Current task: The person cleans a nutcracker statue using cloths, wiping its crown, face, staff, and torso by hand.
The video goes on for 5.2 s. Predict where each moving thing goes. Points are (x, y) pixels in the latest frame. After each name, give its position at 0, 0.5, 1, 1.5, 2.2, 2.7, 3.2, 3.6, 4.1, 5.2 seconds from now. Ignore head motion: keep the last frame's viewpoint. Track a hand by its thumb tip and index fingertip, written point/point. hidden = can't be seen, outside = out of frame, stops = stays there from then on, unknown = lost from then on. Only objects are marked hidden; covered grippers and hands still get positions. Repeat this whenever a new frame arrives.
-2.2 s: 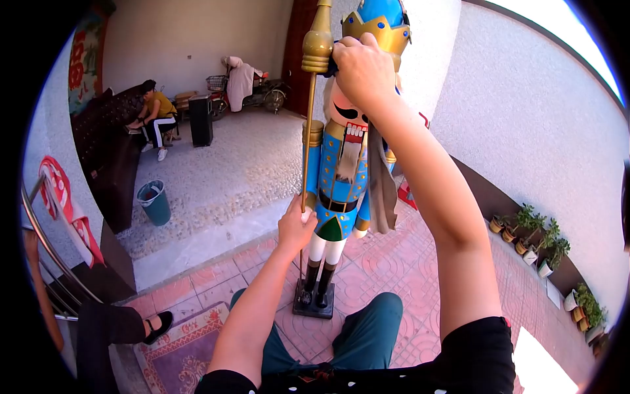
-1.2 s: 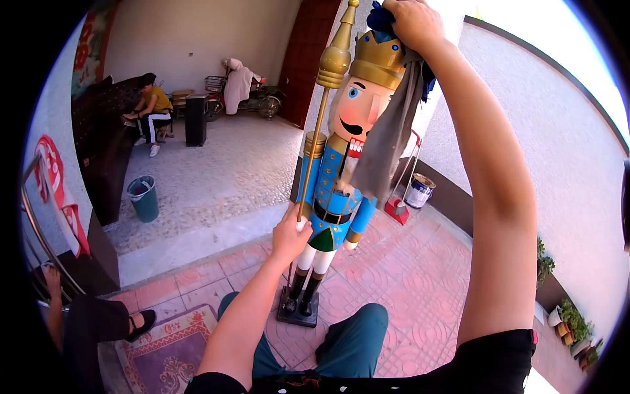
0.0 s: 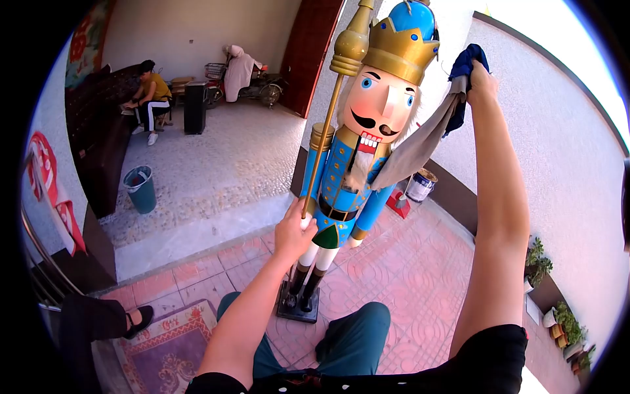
blue and grey cloth: (455, 94) (414, 126) (407, 113) (379, 61) (356, 69) (369, 55) (367, 61) (369, 40) (352, 60) (335, 102)
left hand: (313, 223)/(303, 200) (313, 220)/(303, 198) (314, 221)/(304, 198) (312, 220)/(302, 198) (316, 223)/(306, 215) (317, 223)/(306, 198) (315, 224)/(305, 201) (316, 224)/(304, 198) (313, 225)/(303, 202) (316, 227)/(299, 198)
right hand: (472, 57)/(473, 70) (422, 89)/(427, 85) (414, 85)/(427, 70) outside (352, 15)/(352, 20) (373, 2)/(368, 19) (366, 10)/(355, 9) outside (347, 11)/(352, 14) (329, 56)/(333, 47)

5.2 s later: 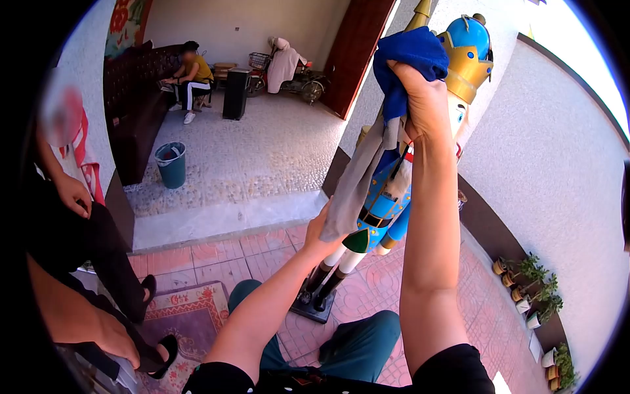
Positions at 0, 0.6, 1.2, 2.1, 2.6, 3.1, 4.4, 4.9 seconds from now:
blue and grey cloth: (392, 108) (345, 189) (348, 177) (334, 213) (339, 305) (330, 325) (348, 191) (352, 282)
left hand: (349, 228)/(336, 197) (346, 221)/(336, 198) (351, 224)/(337, 195) (336, 210)/(339, 208) (328, 230)/(333, 194) (355, 179)/(354, 179) (385, 123)/(380, 124) (371, 142)/(369, 143)
right hand: (392, 62)/(395, 54) (343, 177)/(346, 167) (354, 149)/(355, 143) (343, 207)/(342, 200) (352, 294)/(348, 291) (349, 306)/(327, 306) (358, 148)/(361, 153) (358, 270)/(358, 266)

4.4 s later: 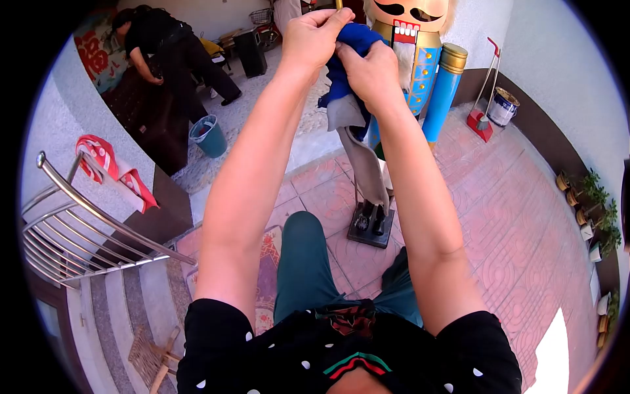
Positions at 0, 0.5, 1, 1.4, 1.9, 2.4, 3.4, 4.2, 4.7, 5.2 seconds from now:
blue and grey cloth: (345, 94) (391, 197) (376, 208) (350, 167) (354, 203) (390, 193) (380, 130) (396, 139) (380, 134) (376, 126)
left hand: (349, 11)/(351, 16) (351, 37)/(353, 40) (353, 104)/(352, 104) (368, 106)/(369, 105) (363, 120)/(369, 108) (365, 117)/(361, 99) stops
right hand: (335, 47)/(347, 51) (394, 182)/(395, 179) (377, 188)/(380, 185) (345, 148)/(350, 141) (349, 203)/(352, 198) (396, 173)/(407, 169) (384, 140)/(380, 133) (398, 156)/(404, 150) (384, 152)/(391, 147) (373, 147)/(381, 140)

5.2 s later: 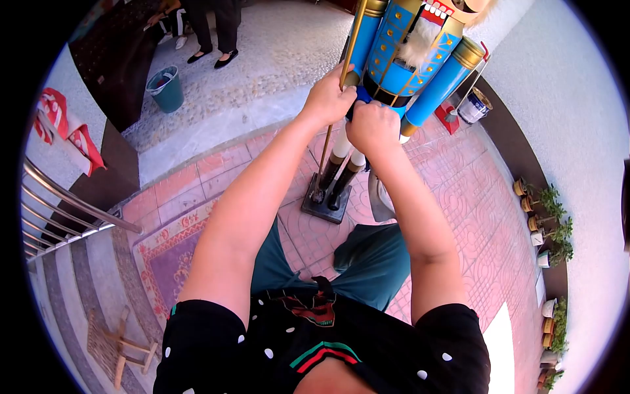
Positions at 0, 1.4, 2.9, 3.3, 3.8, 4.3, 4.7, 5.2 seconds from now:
blue and grey cloth: (360, 98) (307, 123) (339, 120) (337, 126) (342, 127) (344, 127) (338, 133) (323, 100)
left hand: (352, 88)/(350, 67) (317, 108)/(320, 102) (330, 103)/(331, 97) (333, 89)/(336, 84) (325, 100)/(333, 92) (327, 98)/(332, 94) (317, 97)/(329, 95) (318, 94)/(334, 94)
right hand: (353, 120)/(363, 114) (438, 111)/(438, 106) (433, 117)/(412, 114) (434, 118)/(413, 113) (432, 119)/(416, 113) (434, 120)/(414, 114) (434, 119)/(414, 113) (396, 127)/(417, 117)

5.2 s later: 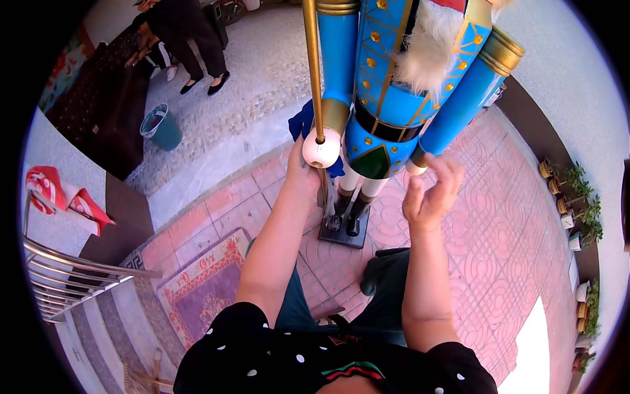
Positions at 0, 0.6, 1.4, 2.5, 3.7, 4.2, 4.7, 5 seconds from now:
blue and grey cloth: (313, 133) (346, 156) (327, 167) (372, 153) (388, 146) stops
left hand: (305, 127)/(325, 122) (298, 121)/(311, 121) (300, 132)/(316, 126) (329, 106)/(334, 103) (330, 112)/(331, 99) (341, 118)/(343, 110) (337, 120)/(342, 114) (331, 122)/(335, 118)
right hand: (407, 172)/(434, 150) (376, 167)/(369, 170) (342, 194)/(353, 188) (389, 173)/(398, 171) (428, 150)/(427, 135) (423, 156)/(418, 147) (417, 162)/(413, 153) (424, 158)/(418, 152)

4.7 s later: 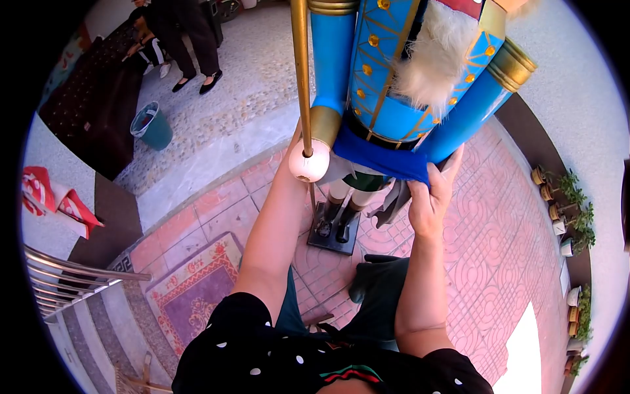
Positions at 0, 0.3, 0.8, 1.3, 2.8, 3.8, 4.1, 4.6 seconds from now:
blue and grey cloth: (381, 160) (382, 160) (379, 158) (382, 165) (383, 162) (341, 118) (334, 124) (337, 122)
left hand: (329, 126)/(334, 120) (322, 128)/(327, 124) (329, 126)/(333, 121) (324, 123)/(330, 118) (319, 102)/(324, 98) (342, 111)/(350, 108) (336, 115)/(342, 114) (335, 116)/(346, 112)
right hand: (411, 176)/(408, 166) (419, 172)/(413, 165) (410, 175)/(405, 169) (422, 174)/(416, 163) (407, 180)/(410, 174) (340, 129)/(339, 108) (335, 138)/(329, 122) (336, 132)/(336, 118)

